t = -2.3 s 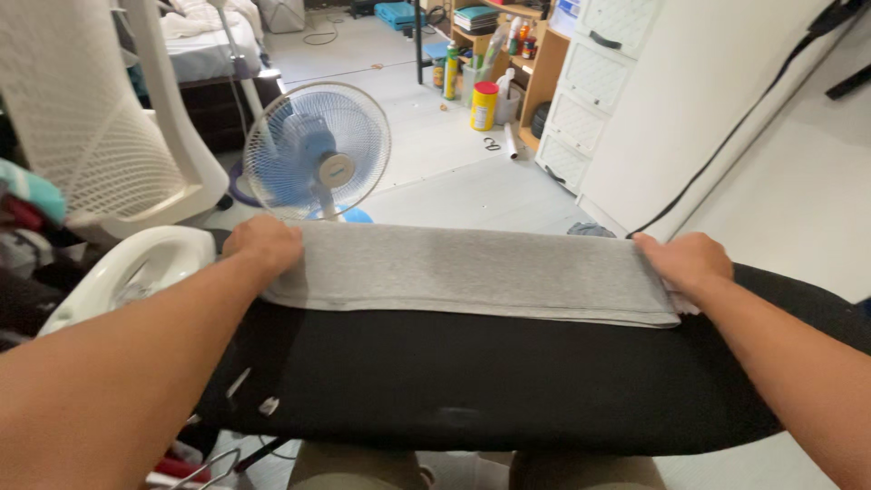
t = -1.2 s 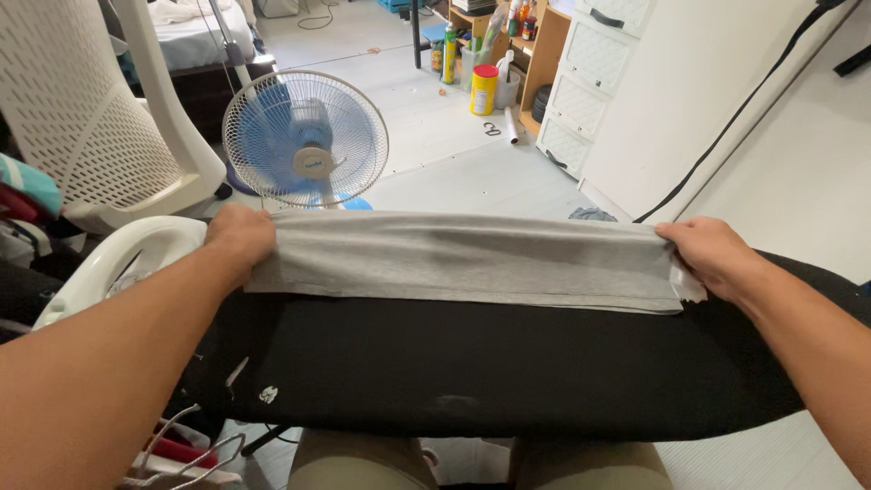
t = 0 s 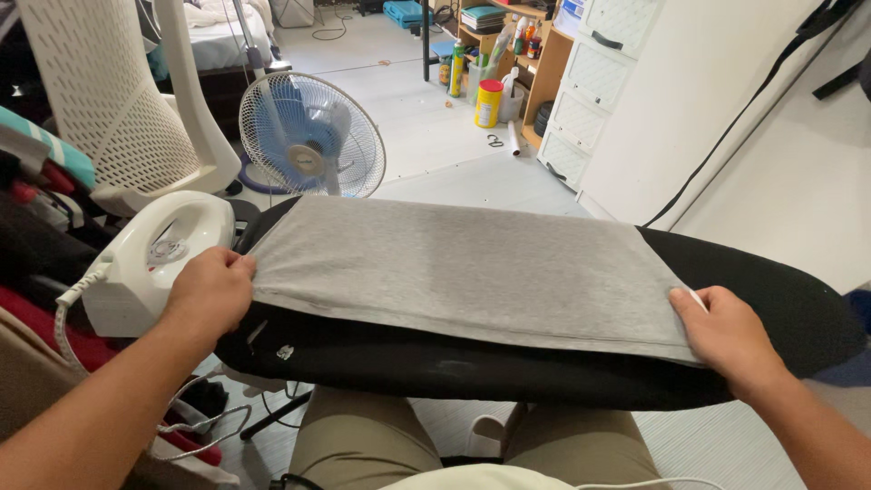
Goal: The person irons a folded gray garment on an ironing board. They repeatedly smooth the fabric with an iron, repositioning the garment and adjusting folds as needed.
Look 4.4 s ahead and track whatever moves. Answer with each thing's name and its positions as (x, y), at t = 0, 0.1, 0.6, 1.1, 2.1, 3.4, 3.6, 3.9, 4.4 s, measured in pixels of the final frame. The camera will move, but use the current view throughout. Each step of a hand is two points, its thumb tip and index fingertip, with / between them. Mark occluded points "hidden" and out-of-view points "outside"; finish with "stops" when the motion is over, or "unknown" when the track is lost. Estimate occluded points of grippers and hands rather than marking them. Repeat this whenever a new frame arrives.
left hand: (252, 262)/(244, 271) (257, 270)/(239, 272) (278, 235)/(262, 237) (297, 187)/(282, 194) (289, 236)/(263, 245) (251, 296)/(252, 294) (254, 304)/(257, 305) (222, 243)/(215, 238) (192, 220)/(160, 226)
right hand: (675, 294)/(684, 314) (665, 304)/(683, 321) (657, 254)/(674, 273) (624, 218)/(643, 235) (635, 278)/(663, 294) (404, 289)/(409, 256) (329, 308)/(330, 262) (301, 337)/(302, 283) (299, 365)/(284, 312)

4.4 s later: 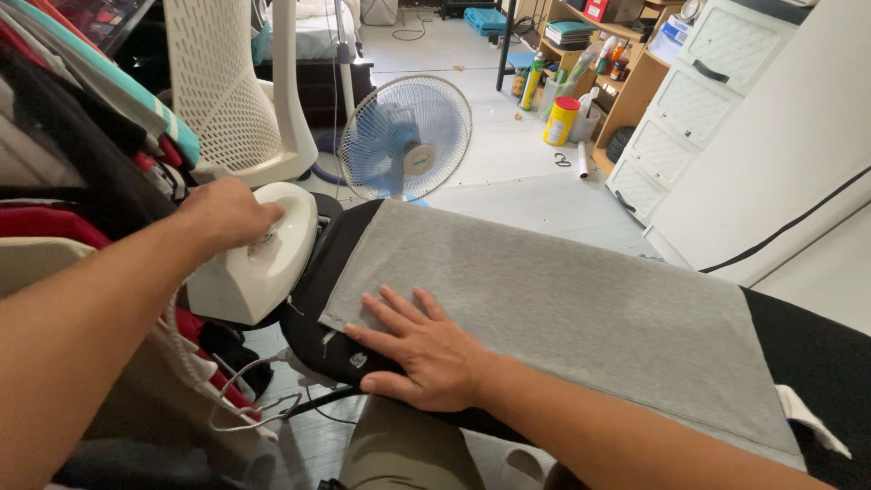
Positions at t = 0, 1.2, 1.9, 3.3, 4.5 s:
white clothes iron: (255, 252) (381, 227) (405, 288) (480, 265) (532, 281)
left hand: (281, 210)/(251, 210) (401, 176)/(379, 177) (441, 232)/(410, 250) (511, 209)/(483, 217) (562, 225)/(540, 233)
right hand: (366, 379)/(356, 318) (514, 344)/(533, 296) (514, 346)/(534, 300) (515, 347)/(537, 300) (579, 331)/(609, 282)

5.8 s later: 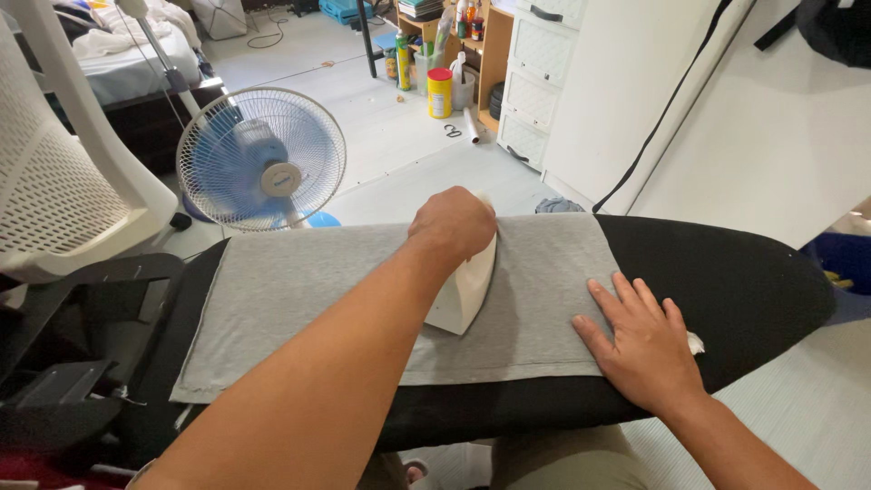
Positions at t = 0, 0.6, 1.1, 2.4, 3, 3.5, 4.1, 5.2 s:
white clothes iron: (461, 272) (501, 271) (522, 332) (490, 340) (589, 305) (581, 272) (452, 275) (215, 310)
left hand: (481, 214)/(469, 229) (523, 215)/(510, 230) (563, 278)/(532, 280) (534, 288)/(502, 287) (620, 258)/(591, 252) (602, 217)/(580, 213) (465, 215)/(448, 215) (214, 248)/(197, 256)
right hand: (578, 322)/(595, 284) (579, 324)/(596, 283) (589, 320)/(601, 281) (602, 313)/(618, 275) (617, 307)/(624, 280) (612, 315)/(616, 286) (609, 316)/(614, 286) (588, 302)/(607, 291)

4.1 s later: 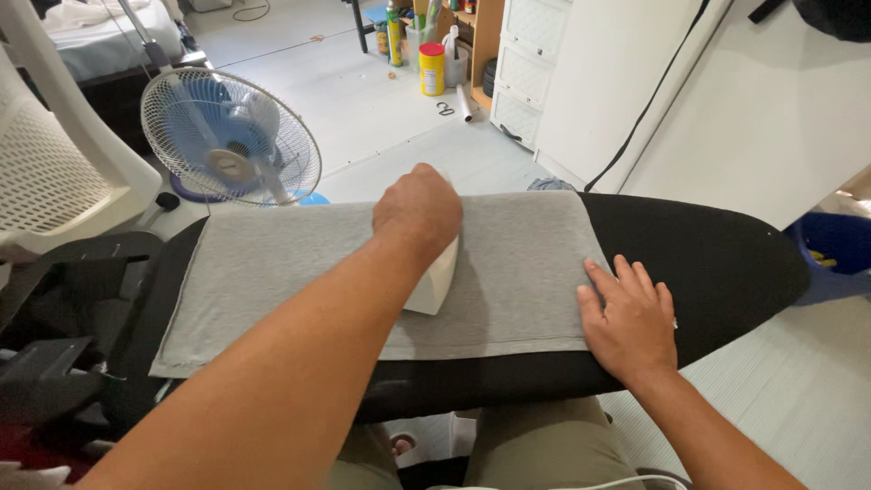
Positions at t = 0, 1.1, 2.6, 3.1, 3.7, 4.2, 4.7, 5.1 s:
white clothes iron: (429, 252) (191, 288) (202, 257) (185, 273) (282, 282) (374, 275) (469, 276) (519, 245)
left hand: (441, 191)/(426, 192) (186, 226)/(171, 234) (225, 190)/(193, 210) (220, 233)/(213, 230) (322, 254)/(291, 255) (418, 254)/(382, 251) (516, 255)/(485, 243) (563, 217)/(539, 203)
right hand: (584, 291)/(590, 261) (565, 277)/(584, 267) (394, 312)/(423, 261) (398, 323)/(426, 272) (403, 333)/(429, 277) (436, 352)/(445, 302) (581, 295)/(585, 266) (585, 293)/(591, 265)

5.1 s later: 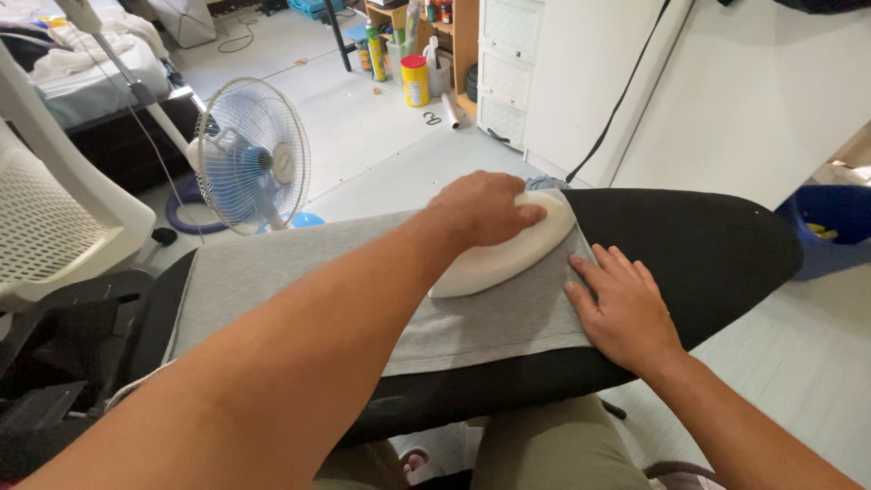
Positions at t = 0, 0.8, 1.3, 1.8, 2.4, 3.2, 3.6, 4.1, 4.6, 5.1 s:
white clothes iron: (501, 245) (524, 246) (502, 305) (530, 269) (492, 250) (294, 273) (201, 290) (164, 368) (158, 375) (188, 278)
left hand: (540, 214)/(517, 201) (571, 213)/(544, 207) (551, 268)/(520, 254) (557, 212)/(535, 217) (506, 195)/(490, 187) (290, 213)/(280, 214) (197, 237)/(185, 237) (158, 296)/(137, 305) (149, 302)/(132, 315) (177, 218)/(170, 234)
right hand: (572, 287)/(576, 258) (576, 287)/(603, 241) (586, 287)/(594, 245) (589, 287)/(585, 253) (590, 287)/(584, 254) (589, 288)/(584, 256) (587, 285)/(581, 255) (391, 273)/(410, 229) (358, 280)/(381, 235) (372, 306)/(394, 258)

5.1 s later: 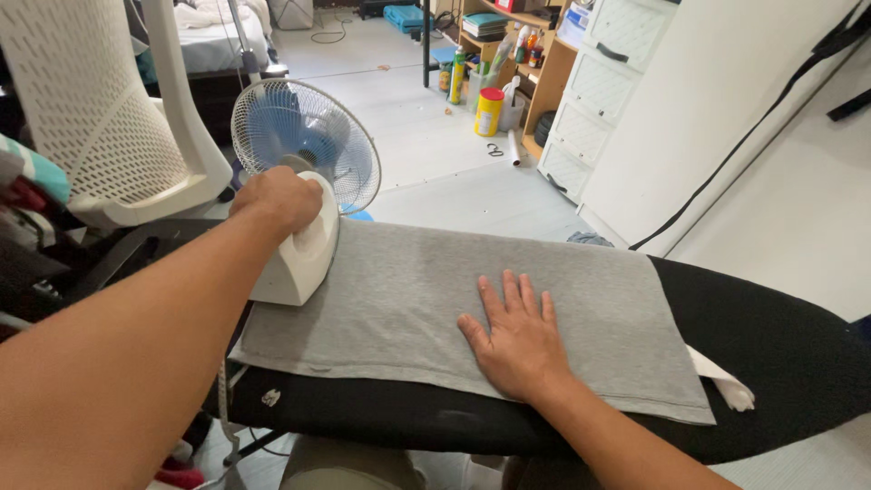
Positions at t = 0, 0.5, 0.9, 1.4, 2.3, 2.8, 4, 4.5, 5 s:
white clothes iron: (295, 245) (293, 270) (314, 318) (380, 299) (309, 276) (302, 264) (475, 326) (582, 339) (626, 320)
left hand: (307, 188)/(290, 201) (338, 233)/(320, 232) (360, 286)/(336, 283) (429, 273)/(401, 267) (345, 231)/(327, 242) (343, 217)/(310, 237) (529, 312)/(489, 301) (635, 315)/(602, 305) (669, 273)/(649, 271)
right hand: (463, 320)/(487, 278) (474, 347)/(493, 301) (486, 365)/(502, 316) (490, 371)/(506, 319) (661, 354)/(686, 331) (664, 359)/(689, 336) (682, 354)/(693, 332) (686, 358)/(690, 330) (692, 361)/(678, 334)

